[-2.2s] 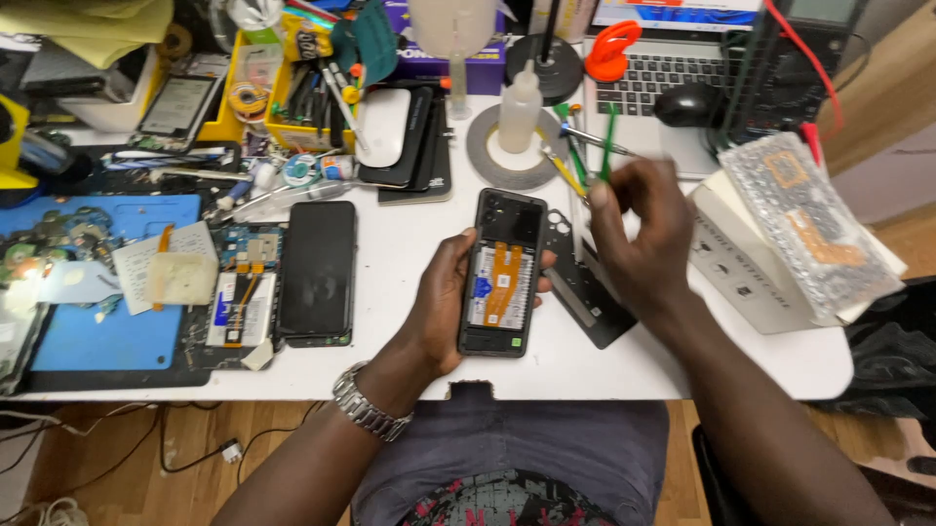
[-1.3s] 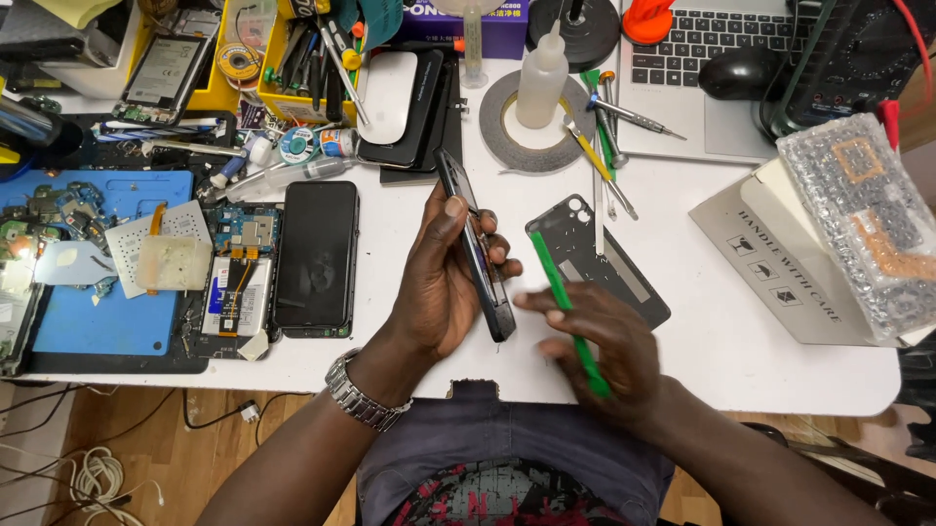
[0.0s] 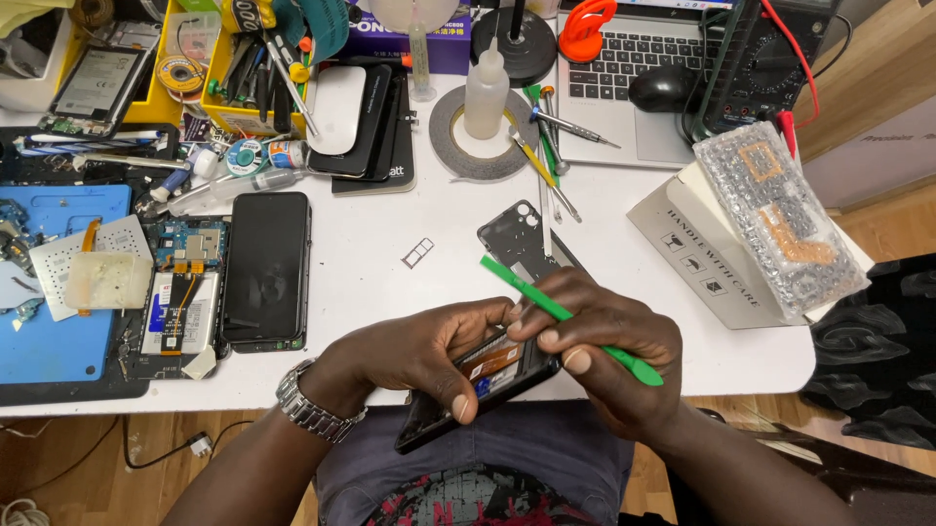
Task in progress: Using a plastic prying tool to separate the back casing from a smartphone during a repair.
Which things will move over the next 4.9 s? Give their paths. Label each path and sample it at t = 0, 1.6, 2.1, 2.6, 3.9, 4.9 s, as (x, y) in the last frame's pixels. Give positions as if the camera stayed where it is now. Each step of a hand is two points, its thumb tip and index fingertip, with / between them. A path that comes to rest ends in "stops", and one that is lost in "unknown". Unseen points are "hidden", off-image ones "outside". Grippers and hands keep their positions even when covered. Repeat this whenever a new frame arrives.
black smartphone with exposed battery: (483, 380) (435, 302) (434, 305) (438, 325) (462, 311) (462, 308)
green plastic prying tool: (572, 320) hidden hidden hidden (571, 290) (572, 293)
left hand: (474, 409)/(546, 328) (431, 271)/(484, 250) (388, 237)/(479, 199) (437, 261)/(457, 220) (480, 238)/(459, 235) (483, 238)/(464, 235)

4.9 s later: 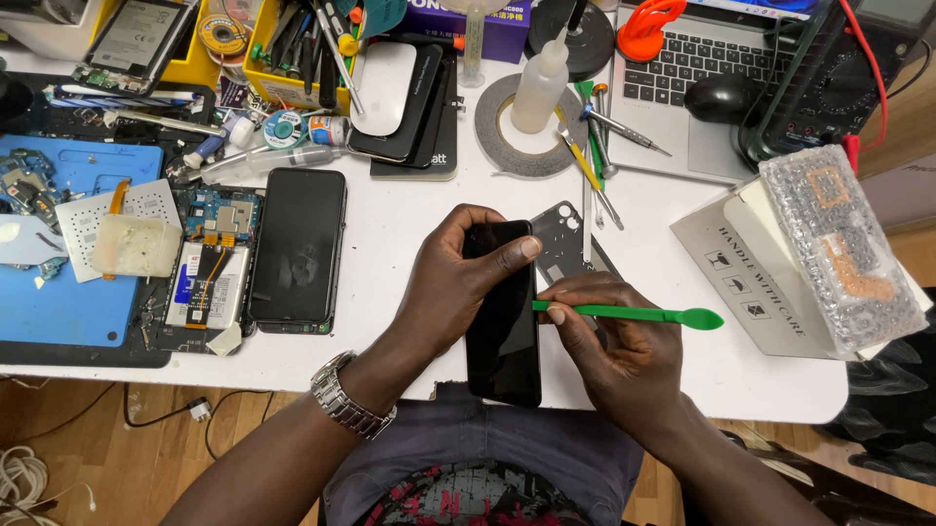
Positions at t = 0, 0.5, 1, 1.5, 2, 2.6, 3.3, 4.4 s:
black smartphone with exposed battery: (503, 314) (505, 318) (507, 325) (508, 328) (511, 327) (510, 343) (540, 331) (563, 364)
green plastic prying tool: (629, 313) (620, 316) (618, 307) (605, 302) (619, 309) (618, 305) (703, 431) (658, 497)
left hand: (534, 244)/(510, 238) (544, 252)/(510, 242) (547, 252)/(534, 229) (547, 259)/(536, 235) (547, 263)/(539, 228) (563, 283)/(546, 246) (600, 339)/(587, 280) (616, 398)/(572, 331)
right hand: (556, 313)/(557, 305) (558, 307)/(554, 307) (562, 292)/(562, 290) (553, 285)/(555, 284) (559, 280)/(564, 277) (563, 281)/(567, 275) (599, 357)/(609, 348) (587, 414)/(591, 391)

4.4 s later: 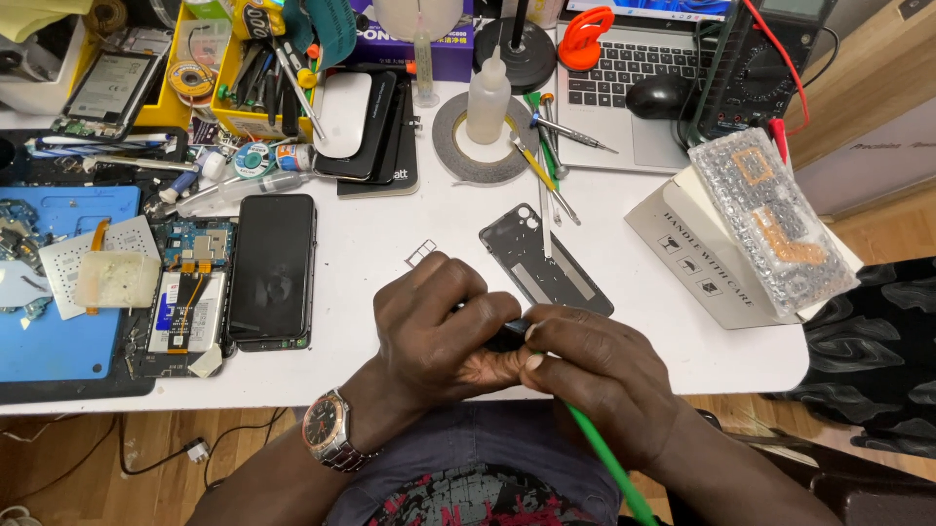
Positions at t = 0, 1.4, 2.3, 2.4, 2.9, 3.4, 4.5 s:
green plastic prying tool: (600, 450) (583, 450) (591, 442) (595, 449) (619, 409) (627, 418) (610, 460)
left hand: (550, 360)/(514, 308) (540, 365)/(515, 321) (530, 371)/(511, 329) (529, 369)/(506, 333) (541, 316)/(502, 311) (546, 303)/(501, 319) (538, 340)/(492, 351)
right hand: (535, 384)/(533, 359) (539, 392)/(532, 374) (534, 386)/(527, 367) (536, 388)/(528, 372) (539, 359)/(556, 346) (549, 360)/(554, 345) (536, 385)/(538, 373)

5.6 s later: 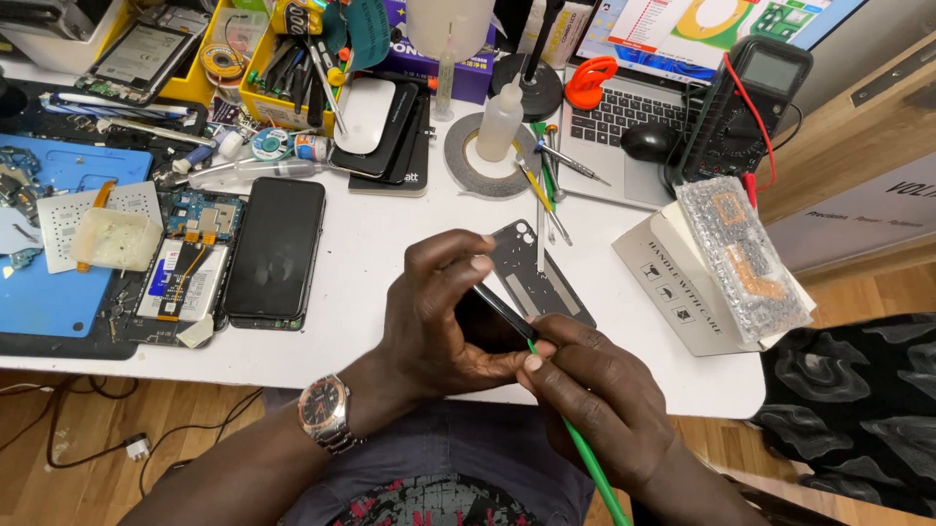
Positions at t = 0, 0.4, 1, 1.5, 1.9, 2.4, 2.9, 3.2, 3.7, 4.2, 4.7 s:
black smartphone with exposed battery: (493, 319) (493, 318) (484, 317) (480, 317) (392, 273) (394, 268) (381, 289) (380, 288) (386, 292) (387, 284) (438, 328)
green plastic prying tool: (581, 444) (600, 439) (577, 439) (577, 425) (572, 421) (585, 415) (570, 408) (566, 409) (555, 413) (561, 412) (558, 377)
left hand: (544, 356)/(483, 267) (538, 335)/(504, 265) (538, 354)/(498, 291) (532, 355)/(497, 286) (527, 344)/(505, 293) (534, 337)/(519, 293) (525, 322)/(515, 302) (523, 323)/(513, 307) (519, 322)/(516, 308) (520, 341)/(519, 307) (390, 197)/(465, 202)
right hand: (531, 373)/(533, 357) (539, 373)/(539, 359) (514, 376)/(529, 366) (510, 362)/(522, 354) (506, 352)/(519, 346) (510, 348)/(530, 343) (506, 346)/(519, 340) (502, 344)/(515, 339) (503, 339)/(515, 344) (493, 358)/(508, 352) (500, 360)/(524, 312)

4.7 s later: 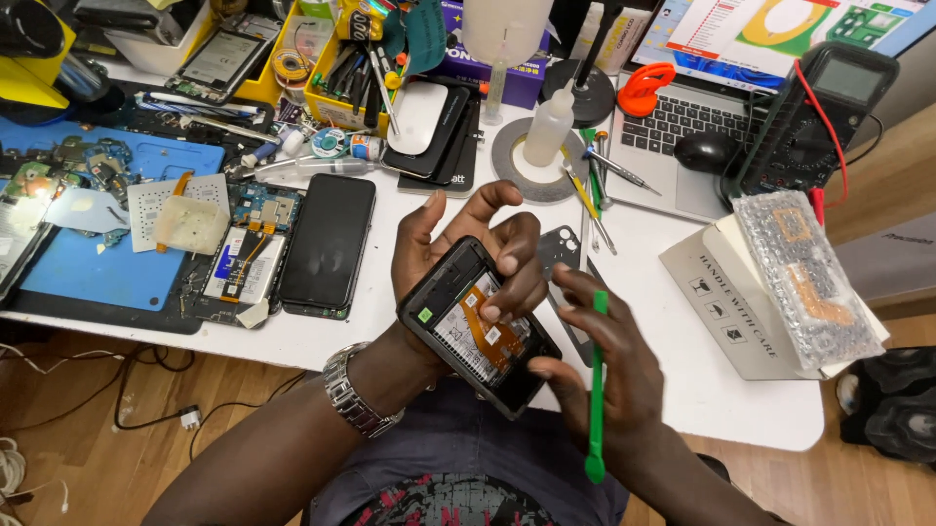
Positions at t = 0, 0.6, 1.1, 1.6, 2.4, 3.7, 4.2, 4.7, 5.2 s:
black smartphone with exposed battery: (480, 327) (495, 332) (521, 353) (500, 257) (535, 343) (595, 357) (603, 362) (606, 367) (614, 378)
green plastic prying tool: (597, 386) (605, 378) (618, 374) (618, 364) (652, 394) (726, 359) (737, 334) (715, 318) (717, 324)
left hand: (441, 198)/(514, 206) (473, 203)/(534, 211) (572, 293)/(589, 286) (501, 211)/(476, 196) (535, 343)/(554, 338) (564, 357)/(575, 356) (554, 345)/(579, 362) (561, 354)/(587, 372) (589, 377)/(601, 378)
right hand: (538, 364)/(565, 318) (537, 347)/(562, 323) (558, 330)/(590, 337) (556, 329)/(577, 305) (603, 340)/(639, 350) (653, 358)/(669, 340) (663, 350)/(685, 319) (657, 346)/(659, 310) (644, 360)/(651, 350)

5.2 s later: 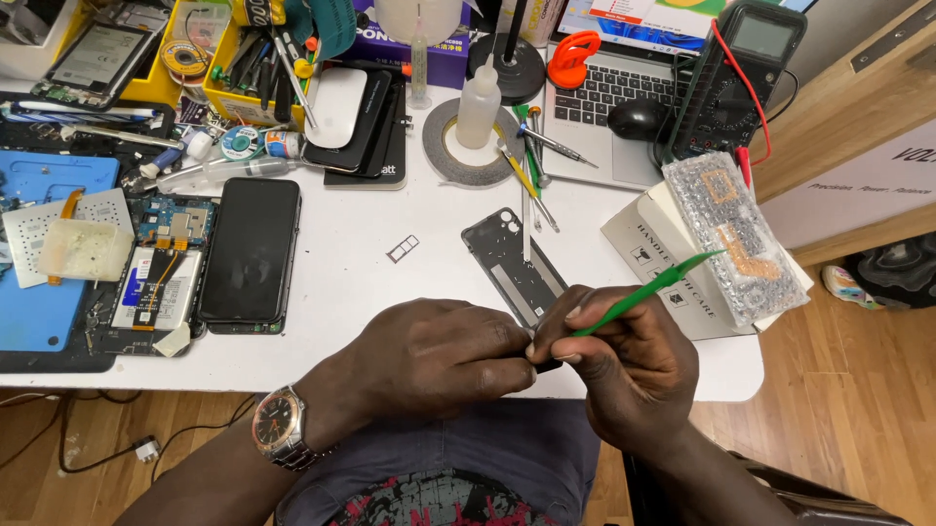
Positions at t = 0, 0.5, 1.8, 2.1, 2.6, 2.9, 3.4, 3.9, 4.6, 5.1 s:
black smartphone with exposed battery: (546, 362) (547, 350) (455, 280) (438, 266) (424, 289) (419, 315) (412, 380) (420, 419) (419, 427) (418, 427)
green plastic prying tool: (636, 297) (626, 282) (552, 176) (523, 148) (523, 167) (535, 186) (521, 269) (506, 352) (509, 363) (514, 363)
left hand: (521, 364)/(532, 364) (522, 353)/(536, 357) (490, 310)/(471, 264) (468, 284)/(455, 249) (461, 272)/(449, 237) (462, 272)/(456, 233) (466, 311)/(459, 282) (477, 366)/(478, 341) stops
right hand: (569, 342)/(576, 330) (576, 323)/(574, 314) (509, 215)/(515, 205) (486, 186)/(492, 178) (492, 191)/(499, 154) (500, 211)/(593, 114) (489, 291)/(478, 290) (498, 366)/(489, 369) (495, 382)/(499, 381) (492, 382)/(497, 391)

